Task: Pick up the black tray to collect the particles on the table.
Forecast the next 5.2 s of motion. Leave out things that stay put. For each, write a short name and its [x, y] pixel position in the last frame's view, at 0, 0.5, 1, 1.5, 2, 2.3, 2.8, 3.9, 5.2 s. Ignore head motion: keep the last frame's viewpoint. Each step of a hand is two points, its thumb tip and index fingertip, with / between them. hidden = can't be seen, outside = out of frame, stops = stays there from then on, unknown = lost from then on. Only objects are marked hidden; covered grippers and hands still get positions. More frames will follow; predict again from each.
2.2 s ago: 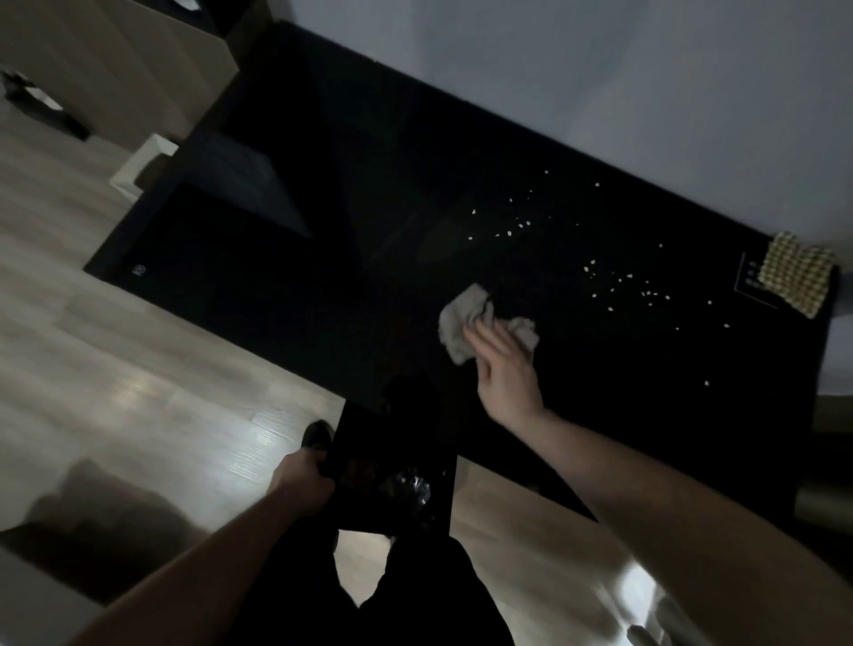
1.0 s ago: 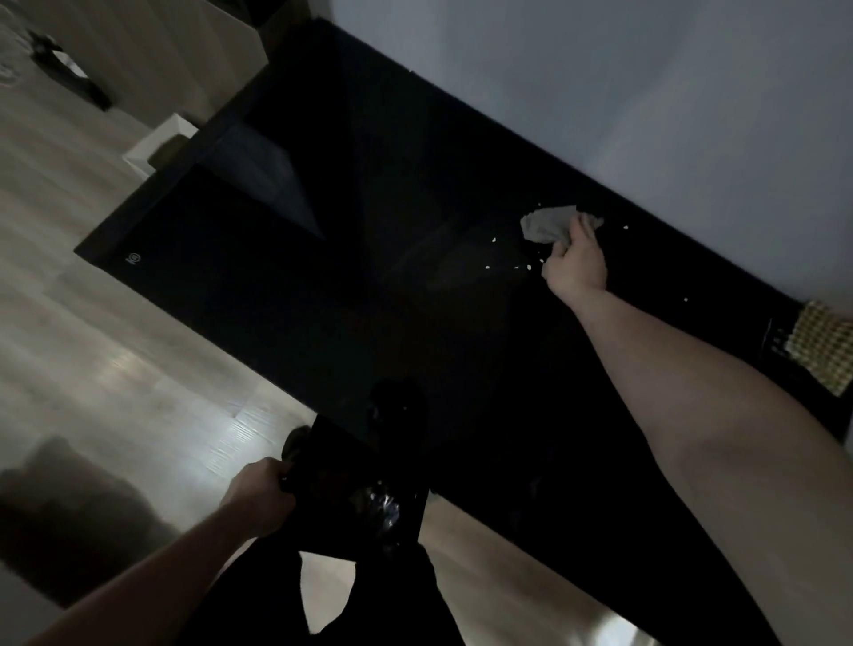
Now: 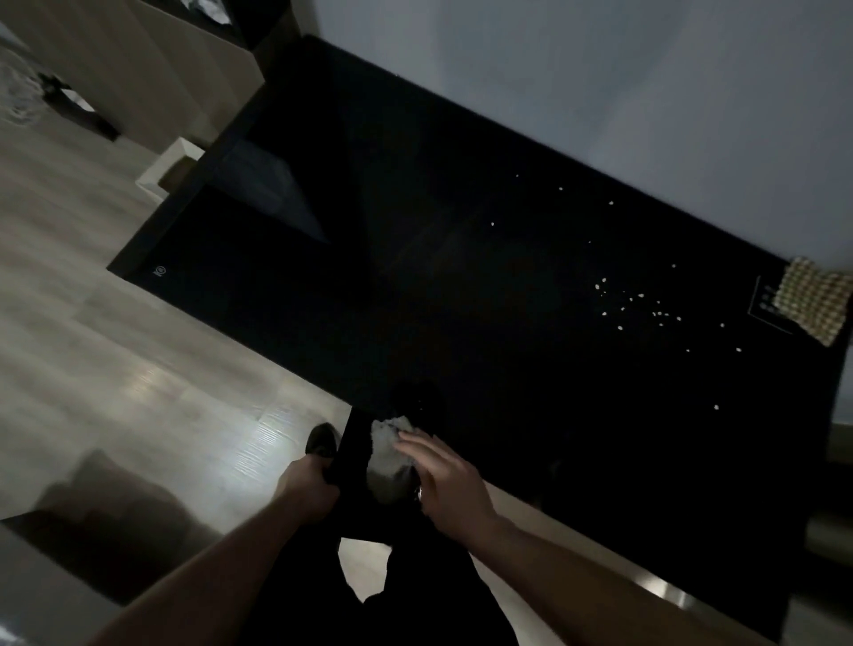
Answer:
black square tray: [373, 501] [398, 474] [378, 461] [348, 443] [357, 456] [351, 476] [375, 474] [423, 513] [509, 545]
gray rag: [391, 458] [505, 320] [428, 341] [510, 191] [386, 372] [364, 430] [430, 385] [658, 475] [571, 509]
left hand: [330, 489]/[337, 480] [337, 479]/[348, 463] [319, 461]/[329, 448] [283, 441]/[305, 426] [298, 453]/[316, 441] [313, 465]/[322, 448] [314, 481]/[325, 465] [373, 509]/[376, 497] [461, 542]/[457, 533]
right hand: [420, 458]/[398, 439] [509, 353]/[503, 327] [459, 345]/[444, 317] [513, 211]/[521, 186] [417, 396]/[394, 366] [400, 444]/[376, 411] [455, 423]/[437, 387] [681, 495]/[686, 457] [606, 517]/[587, 479]

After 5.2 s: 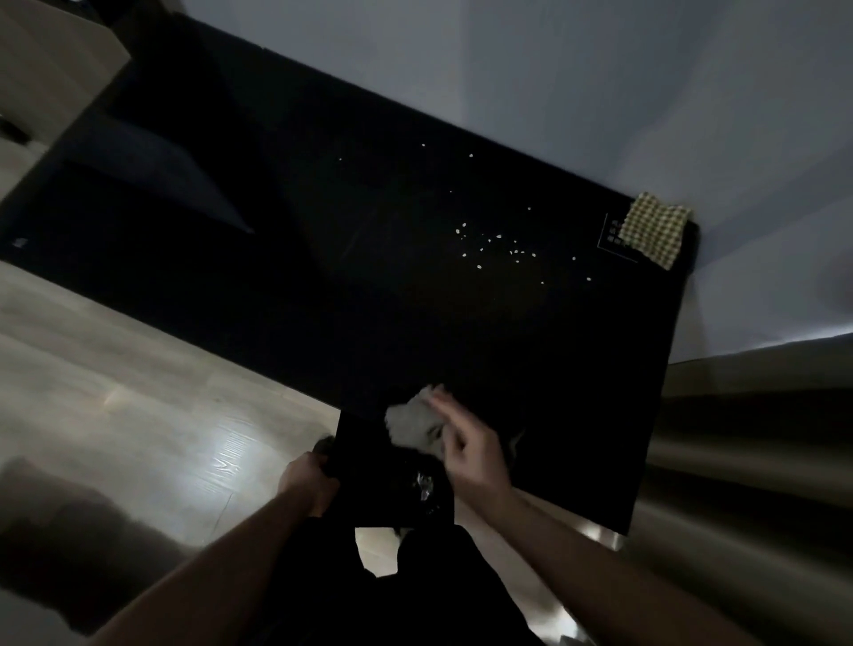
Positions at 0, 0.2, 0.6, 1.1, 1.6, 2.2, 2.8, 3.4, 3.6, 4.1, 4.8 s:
black square tray: [386, 477] [393, 475] [386, 471] [391, 470] [379, 478] [394, 472] [368, 483] [377, 468] [361, 460] [340, 455] [314, 449]
gray rag: [416, 424] [517, 324] [583, 245] [451, 252] [380, 414] [540, 267] [394, 451] [406, 289] [372, 356] [431, 263] [391, 273]
left hand: [335, 477]/[337, 471] [333, 480]/[337, 473] [328, 482]/[333, 471] [328, 483]/[332, 474] [330, 481]/[335, 468] [332, 481]/[338, 468] [332, 479]/[337, 467] [315, 475]/[320, 463] [301, 469]/[309, 458] [277, 455]/[289, 443] [252, 452]/[270, 439]
right hand: [449, 428]/[429, 394] [543, 339]/[535, 304] [579, 265]/[583, 249] [462, 281]/[451, 257] [417, 421]/[388, 400] [549, 296]/[543, 272] [431, 456]/[399, 443] [422, 309]/[410, 287] [399, 382]/[378, 359] [456, 279]/[443, 247] [403, 303]/[394, 273]

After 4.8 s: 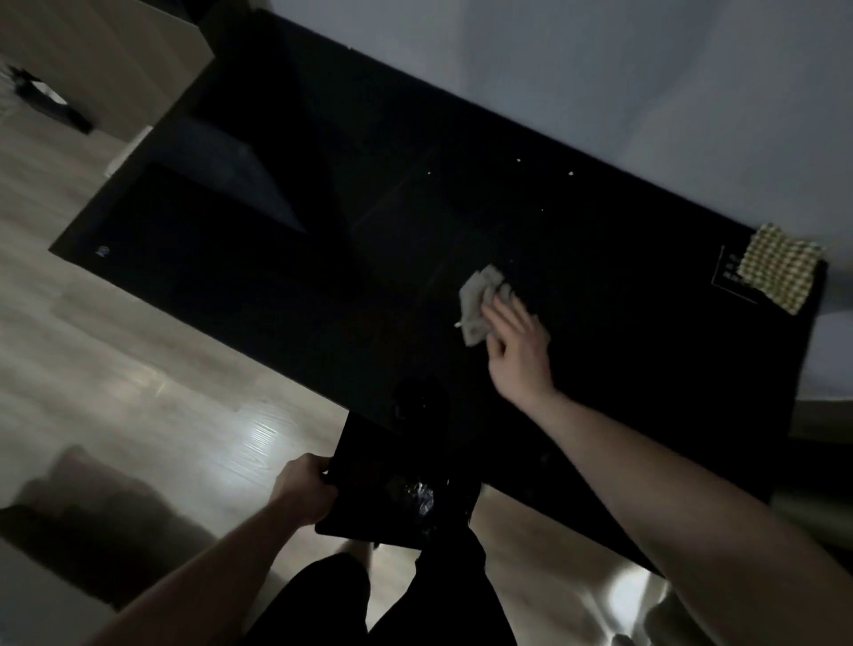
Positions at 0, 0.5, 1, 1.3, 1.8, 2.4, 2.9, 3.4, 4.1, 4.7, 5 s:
black square tray: [389, 487] [349, 487] [365, 471] [366, 473] [373, 470] [364, 492] [382, 479] [384, 476] [383, 491] [444, 524] [472, 533]
gray rag: [482, 304] [376, 452] [551, 238] [574, 163] [463, 157] [363, 433] [532, 234] [509, 226] [429, 500] [705, 324] [597, 367]
left hand: [328, 488]/[343, 472] [309, 478]/[322, 463] [298, 476]/[314, 459] [295, 483]/[320, 460] [317, 478]/[331, 462] [318, 487]/[332, 468] [320, 488]/[335, 469] [322, 481]/[339, 463] [337, 489]/[346, 475] [384, 518]/[392, 504] [414, 535]/[418, 525]
right hand: [494, 338]/[486, 304] [416, 463]/[388, 437] [573, 250]/[568, 217] [590, 172]/[592, 151] [474, 181]/[460, 159] [400, 444]/[362, 430] [557, 251]/[547, 215] [518, 259]/[520, 231] [461, 524]/[437, 483] [724, 339]/[726, 315] [607, 409]/[591, 379]

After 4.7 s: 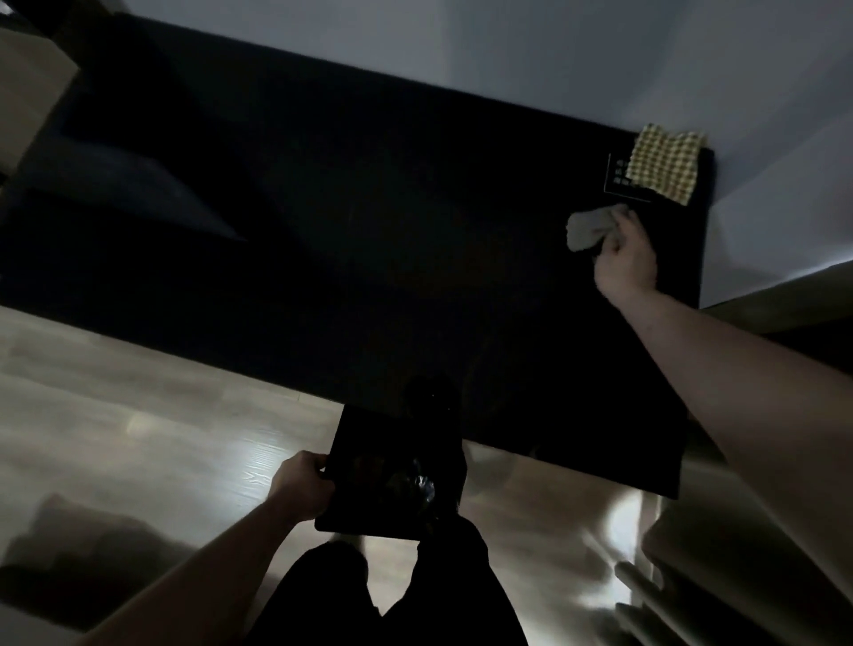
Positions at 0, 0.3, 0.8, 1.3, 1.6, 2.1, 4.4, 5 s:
black square tray: [392, 476] [421, 479] [461, 496] [464, 500] [460, 506] [456, 503] hidden outside
gray rag: [594, 228] [502, 291] [545, 436] [640, 352] [477, 471] [649, 403] outside outside
left hand: [329, 480]/[339, 467] [360, 490]/[367, 482] [402, 502]/[403, 500] [405, 503]/[403, 498] [405, 500]/[402, 490] [394, 510]/[394, 500] unknown
right hand: [611, 237]/[612, 215] [518, 329]/[500, 304] [581, 449]/[554, 419] [627, 389]/[629, 358] [505, 502]/[476, 478] [669, 439]/[659, 408] outside outside

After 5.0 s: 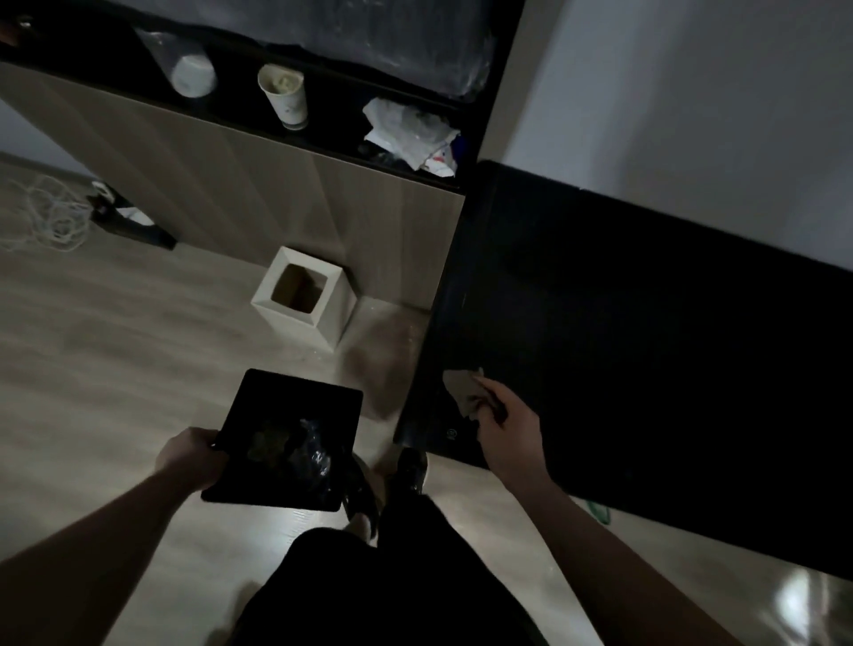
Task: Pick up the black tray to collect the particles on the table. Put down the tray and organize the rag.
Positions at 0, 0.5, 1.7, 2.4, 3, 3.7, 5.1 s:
black square tray: [287, 440] [349, 352] [371, 330] [361, 324] stops
gray rag: [468, 392] [496, 303] [500, 286] [501, 354] [755, 492] outside outside
left hand: [224, 456]/[231, 446] [303, 364]/[309, 358] [341, 338]/[340, 332] [450, 357]/[477, 335] [845, 545]/[813, 504] outside outside
right hand: [484, 407]/[476, 378] [505, 309]/[500, 283] [488, 300]/[492, 269] [520, 372]/[518, 339] [820, 581]/[843, 536] outside outside

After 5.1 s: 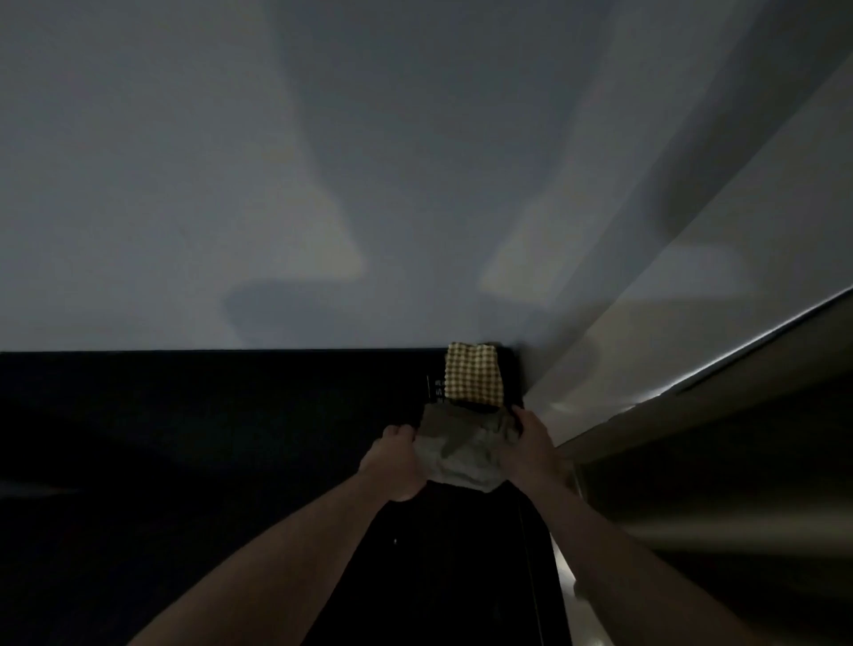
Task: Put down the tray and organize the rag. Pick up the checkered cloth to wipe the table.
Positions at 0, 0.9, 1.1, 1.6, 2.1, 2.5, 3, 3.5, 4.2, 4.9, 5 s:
yellow checkered cloth: [473, 373] [428, 488] [429, 589] outside outside outside outside outside outside [27, 362] [17, 363]
left hand: [428, 463]/[417, 435] [245, 626]/[257, 553] outside/[164, 619] outside outside outside outside outside outside outside outside
right hand: [498, 434]/[510, 409] [442, 513]/[446, 476] [418, 641]/[446, 590] outside outside outside outside outside outside outside/[20, 349] outside/[7, 351]

